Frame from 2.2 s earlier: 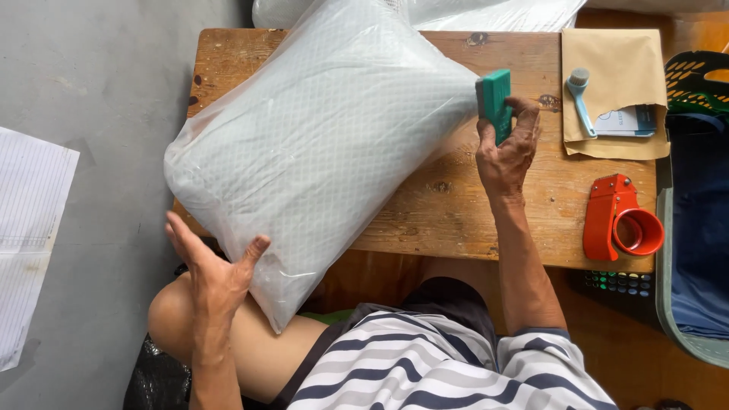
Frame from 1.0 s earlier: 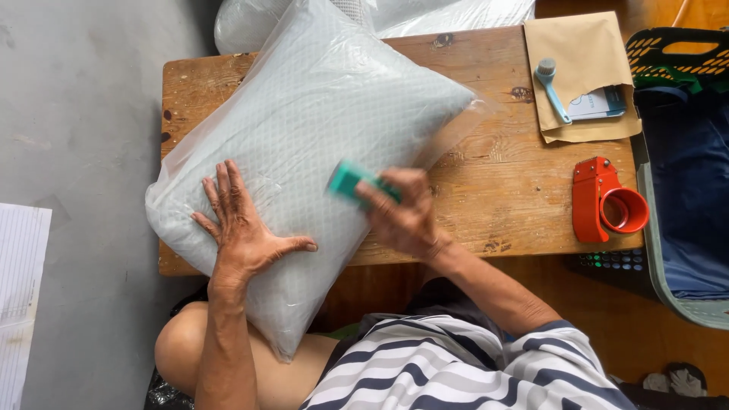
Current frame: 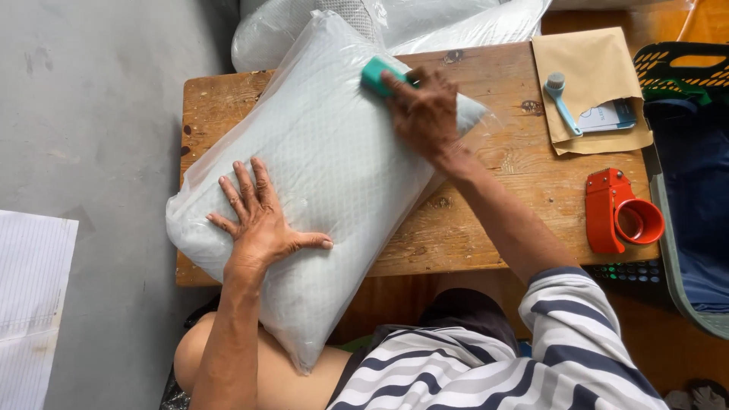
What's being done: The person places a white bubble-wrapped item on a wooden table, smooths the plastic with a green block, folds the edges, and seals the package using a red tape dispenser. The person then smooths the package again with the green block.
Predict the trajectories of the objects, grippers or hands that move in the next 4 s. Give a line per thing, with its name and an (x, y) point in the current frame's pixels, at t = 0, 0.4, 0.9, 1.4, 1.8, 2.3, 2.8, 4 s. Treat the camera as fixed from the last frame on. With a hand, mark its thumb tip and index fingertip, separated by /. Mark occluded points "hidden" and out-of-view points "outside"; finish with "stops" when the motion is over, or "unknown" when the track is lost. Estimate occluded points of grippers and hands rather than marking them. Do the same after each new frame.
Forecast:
white pillow in clear plastic bag: (319, 182) (311, 185) (310, 189) (318, 197) (328, 209) (327, 212) (324, 217) (326, 207)
green block brush: (384, 77) (422, 49) (340, 68) (432, 84) (375, 103) (402, 69) (334, 72) (272, 139)
left hand: (340, 246)/(252, 159) (328, 217)/(235, 154) (328, 220)/(237, 160) (333, 248)/(255, 168) (351, 256)/(268, 171) (349, 253)/(266, 177) (333, 192)/(250, 141) (344, 220)/(270, 161)
right hand: (391, 97)/(381, 74) (426, 62)/(430, 33) (347, 90)/(328, 60) (437, 94)/(436, 75) (384, 125)/(383, 90) (404, 89)/(410, 70) (351, 93)/(345, 57) (281, 155)/(268, 139)

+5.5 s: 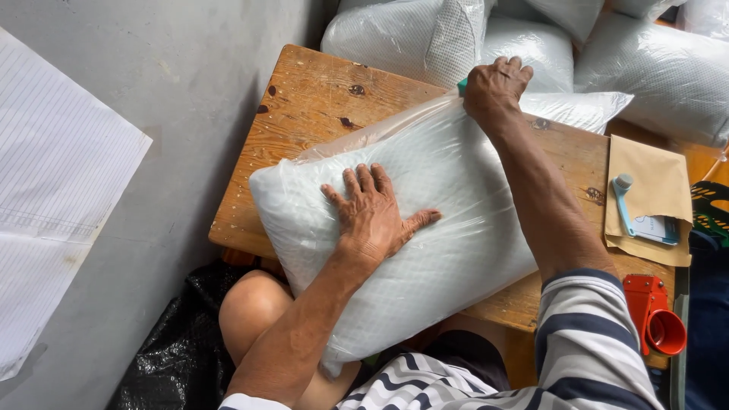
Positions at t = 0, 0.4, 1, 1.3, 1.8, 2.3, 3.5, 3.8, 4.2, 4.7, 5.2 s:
white pillow in clear plastic bag: (404, 222) (410, 217) (409, 218) (410, 221) (410, 218) (416, 216) (428, 205) (439, 203) (447, 175) (445, 183) (430, 185)
green block brush: (464, 85) (387, 130) (517, 62) (503, 95) (460, 101) (376, 161) (573, 273) (534, 219) (547, 134) (537, 197) (446, 302)
left hand: (442, 212)/(372, 166) (442, 216)/(371, 171) (439, 216)/(367, 169) (440, 215)/(367, 167) (439, 217)/(369, 166) (441, 221)/(371, 171) (437, 213)/(370, 162) (426, 250)/(368, 174) (462, 180)/(402, 131) (427, 269)/(346, 221) (407, 243)/(358, 240)
right hand: (485, 92)/(488, 88) (395, 131)/(393, 123) (534, 83)/(525, 63) (508, 106)/(513, 96) (478, 110)/(461, 93) (396, 169)/(374, 152) (585, 293)/(573, 257) (529, 241)/(552, 212) (545, 153)/(570, 127) (534, 221)/(556, 195) (448, 321)/(455, 288)

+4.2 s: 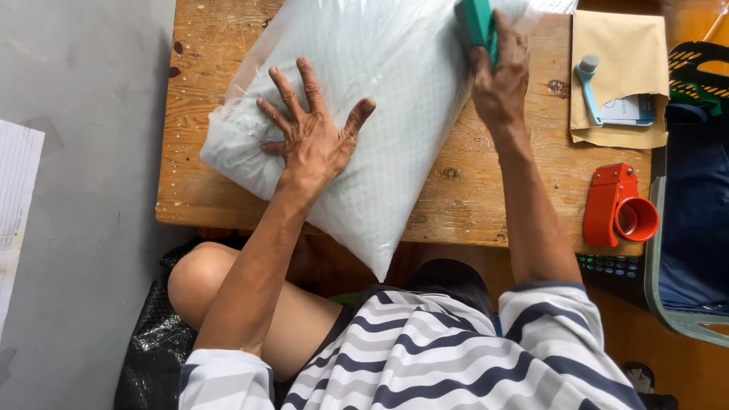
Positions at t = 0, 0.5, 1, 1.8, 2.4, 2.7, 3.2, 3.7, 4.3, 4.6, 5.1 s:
white pillow in clear plastic bag: (359, 100) (355, 110) (352, 117) (354, 113) (352, 118) (351, 118) (342, 123) (355, 123) (345, 144) (346, 136) (362, 132)
green block brush: (478, 25) (465, 104) (391, 236) (370, 228) (342, 124) (383, 251) (434, 16) (320, 160) (427, 230) (468, 95) (410, 340)
left hand: (371, 102)/(299, 60) (353, 207)/(258, 175) (333, 184)/(294, 191) (310, 219)/(301, 212) (314, 213)/(295, 192) (318, 206)/(301, 195) (243, 173)/(246, 180) (253, 169)/(239, 170) (278, 178)/(260, 184) (334, 194)/(301, 189) (353, 180)/(323, 173)
right hand: (480, 49)/(501, 9) (469, 131)/(483, 96) (397, 253)/(396, 221) (391, 238)/(370, 217) (374, 137)/(343, 115) (405, 256)/(367, 243) (444, 37)/outside (354, 168)/(317, 154) (445, 239)/(426, 210) (461, 118)/(481, 85) (427, 342)/(394, 324)

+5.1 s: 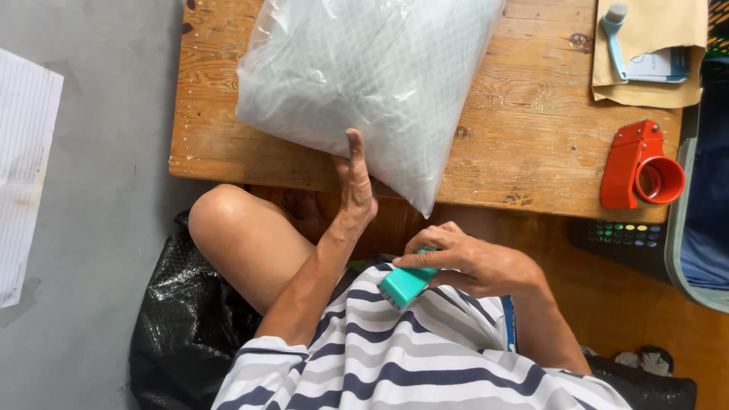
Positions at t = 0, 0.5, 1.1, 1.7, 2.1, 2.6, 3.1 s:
white pillow in clear plastic bag: (367, 74) (364, 79) (374, 91) (372, 79) (413, 73) (417, 66) (419, 62)
green block brush: (408, 280) (316, 133) (290, 160) (446, 221) (456, 135) (384, 103) (424, 68)
left hand: (355, 119)/(328, 122) (266, 116)/(282, 112) (268, 118)/(291, 130) (270, 99)/(262, 106) (361, 179)/(318, 162) (407, 122)/(362, 88) (442, 93)/(422, 40)
right hand: (425, 284)/(393, 264) (348, 112)/(318, 117) (313, 143)/(300, 140) (462, 239)/(443, 202) (443, 157)/(487, 121) (419, 162)/(428, 131) (482, 95)/(481, 71)

